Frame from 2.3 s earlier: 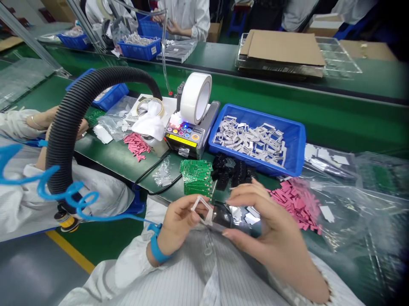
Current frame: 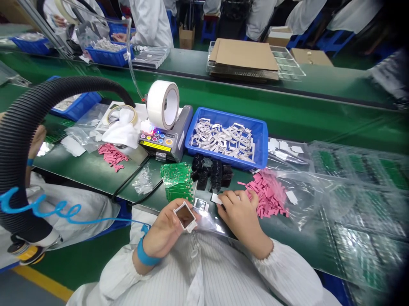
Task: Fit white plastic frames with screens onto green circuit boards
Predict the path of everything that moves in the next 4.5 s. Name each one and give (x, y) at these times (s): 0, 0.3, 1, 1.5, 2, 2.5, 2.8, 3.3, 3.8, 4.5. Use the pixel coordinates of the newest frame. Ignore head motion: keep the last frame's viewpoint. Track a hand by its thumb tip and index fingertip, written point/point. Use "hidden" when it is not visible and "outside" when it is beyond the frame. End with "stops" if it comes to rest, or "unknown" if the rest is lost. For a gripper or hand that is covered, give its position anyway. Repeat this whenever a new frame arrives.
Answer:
white plastic frame: (185, 217) (187, 225) (182, 237) (187, 246) (186, 246) (185, 236) (164, 217) (180, 245) (191, 249) (194, 254)
dark glass screen: (185, 216) (186, 224) (181, 235) (186, 244) (185, 243) (184, 234) (164, 216) (180, 242) (191, 246) hidden
white backlight plate: (217, 199) (216, 201) (190, 209) (192, 216) (191, 215) (194, 210) (178, 200) (204, 231) (203, 257) (196, 253)
left hand: (177, 215)/(191, 207) (176, 222)/(194, 213) (170, 230)/(192, 228) (176, 244)/(196, 236) (176, 246)/(196, 235) (175, 229)/(194, 226) (155, 208)/(174, 209) (170, 225)/(195, 240) (184, 229)/(201, 247) (202, 233)/(204, 245)
right hand: (220, 200)/(218, 199) (223, 203)/(217, 203) (195, 207)/(188, 203) (196, 207)/(192, 211) (195, 207)/(189, 206) (204, 207)/(201, 214) (207, 220)/(208, 227) (213, 235)/(190, 223) (205, 266)/(191, 251) (205, 276)/(199, 262)

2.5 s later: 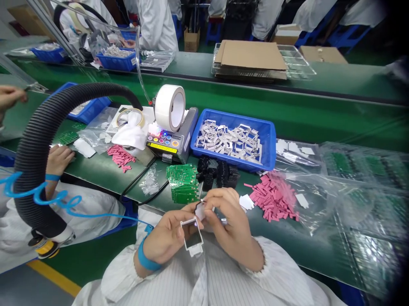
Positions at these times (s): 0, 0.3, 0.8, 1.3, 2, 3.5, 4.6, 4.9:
white plastic frame: (192, 236) (172, 217) (188, 245) (198, 249) (201, 255) (192, 222) (187, 233) (186, 221)
dark glass screen: (192, 234) (171, 216) (188, 242) (199, 247) hidden hidden hidden hidden
white backlight plate: (201, 211) (185, 200) (211, 232) (212, 257) (204, 254) (192, 222) (187, 232) (186, 220)
pink rubber connector strip: hidden hidden hidden hidden hidden (191, 235) (194, 220) (195, 216)
left hand: (182, 229)/(201, 226) (163, 208)/(181, 210) (178, 225)/(203, 240) (192, 229)/(208, 248) (209, 234)/(212, 247) (186, 213)/(199, 207) (183, 217)/(202, 227) (181, 220)/(189, 201)
right hand: (211, 208)/(208, 215) (214, 222)/(215, 229) (221, 236)/(197, 223) (214, 266)/(199, 250) (213, 276)/(206, 262) (197, 223)/(197, 230) (194, 233)/(180, 218) (190, 232)/(186, 211)

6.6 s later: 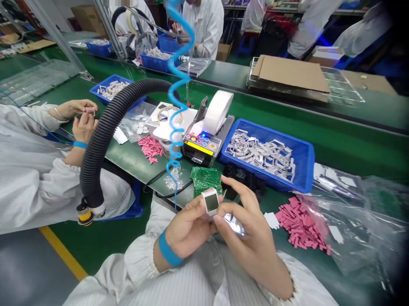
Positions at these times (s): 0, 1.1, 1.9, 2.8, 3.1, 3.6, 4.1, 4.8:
white plastic frame: (211, 201) (183, 190) (204, 211) hidden hidden hidden hidden hidden
white backlight plate: hidden (183, 189) (204, 210) hidden hidden hidden hidden hidden
green circuit board: hidden (209, 198) (230, 202) (226, 231) (229, 230) (233, 239) (251, 194) (340, 169)
left hand: (207, 200)/(215, 194) (183, 194)/(182, 185) (202, 211)/(207, 189) (217, 222)/(223, 223) (209, 214)/(221, 224) (211, 224)/(225, 226) (240, 209)/(240, 191) (209, 205)/(209, 206)
right hand: (219, 215)/(218, 222) (222, 200)/(219, 196) (226, 193)/(221, 190) (242, 243)/(232, 240) (242, 238)/(232, 238) (245, 240)/(232, 244) (238, 215)/(236, 209) unknown

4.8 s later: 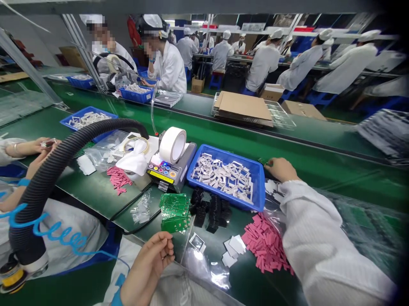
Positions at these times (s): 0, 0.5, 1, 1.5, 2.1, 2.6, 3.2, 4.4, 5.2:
green circuit board: (247, 195) (285, 177) (285, 177) (285, 177) hidden hidden hidden hidden hidden
white plastic frame: hidden hidden (192, 285) (157, 267) (50, 272) (16, 272) (141, 296) (178, 296) (171, 273)
dark glass screen: hidden hidden hidden hidden (94, 238) (45, 272) (175, 275) (191, 262) (187, 256)
left hand: (168, 238)/(169, 238) (176, 240)/(177, 239) (187, 297)/(197, 295) (155, 260)/(161, 261) (41, 276)/(43, 255) (24, 273)/(14, 266) (133, 294)/(165, 281) outside/(193, 286) (163, 267)/(182, 269)

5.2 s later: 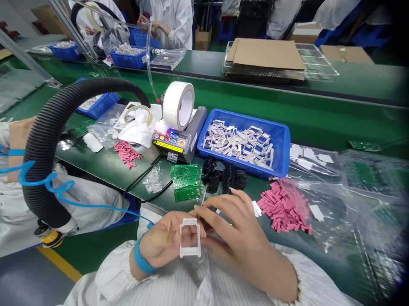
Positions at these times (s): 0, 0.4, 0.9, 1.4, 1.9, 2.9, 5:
white plastic frame: (190, 238) (181, 238) (194, 277) (204, 282) (180, 216) (186, 224) hidden
dark glass screen: (206, 223) (207, 229) (209, 238) (213, 236) (198, 208) (210, 210) hidden
left hand: (181, 234)/(201, 234) (170, 230)/(196, 239) outside/(212, 275) outside/(225, 273) (174, 208)/(195, 211) (178, 218)/(201, 211) unknown
right hand: (201, 231)/(198, 211) (211, 250)/(209, 218) (220, 228)/(221, 235) (218, 225)/(219, 233) (223, 228)/(223, 238) (213, 211)/(215, 203) (214, 232)/(207, 224)

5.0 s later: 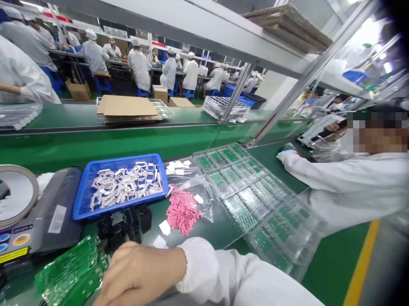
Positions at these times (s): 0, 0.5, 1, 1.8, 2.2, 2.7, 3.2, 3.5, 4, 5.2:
pink rubber connector strip: hidden hidden hidden hidden hidden hidden hidden (155, 218) outside hidden
right hand: outside outside (119, 286)/(126, 290) outside outside outside (168, 207)/(171, 209) (155, 218)/(157, 221) outside outside

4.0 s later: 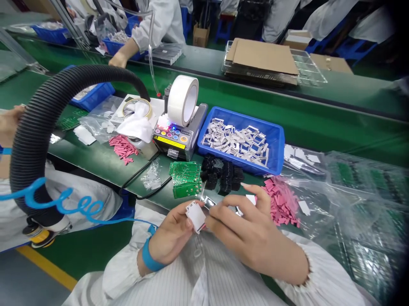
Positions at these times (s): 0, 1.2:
white plastic frame: (196, 218) (168, 222)
white backlight plate: (196, 216) (168, 219)
left hand: (192, 218)/(201, 204) (164, 228)/(178, 218)
right hand: (216, 218)/(208, 226) (169, 226)/(172, 218)

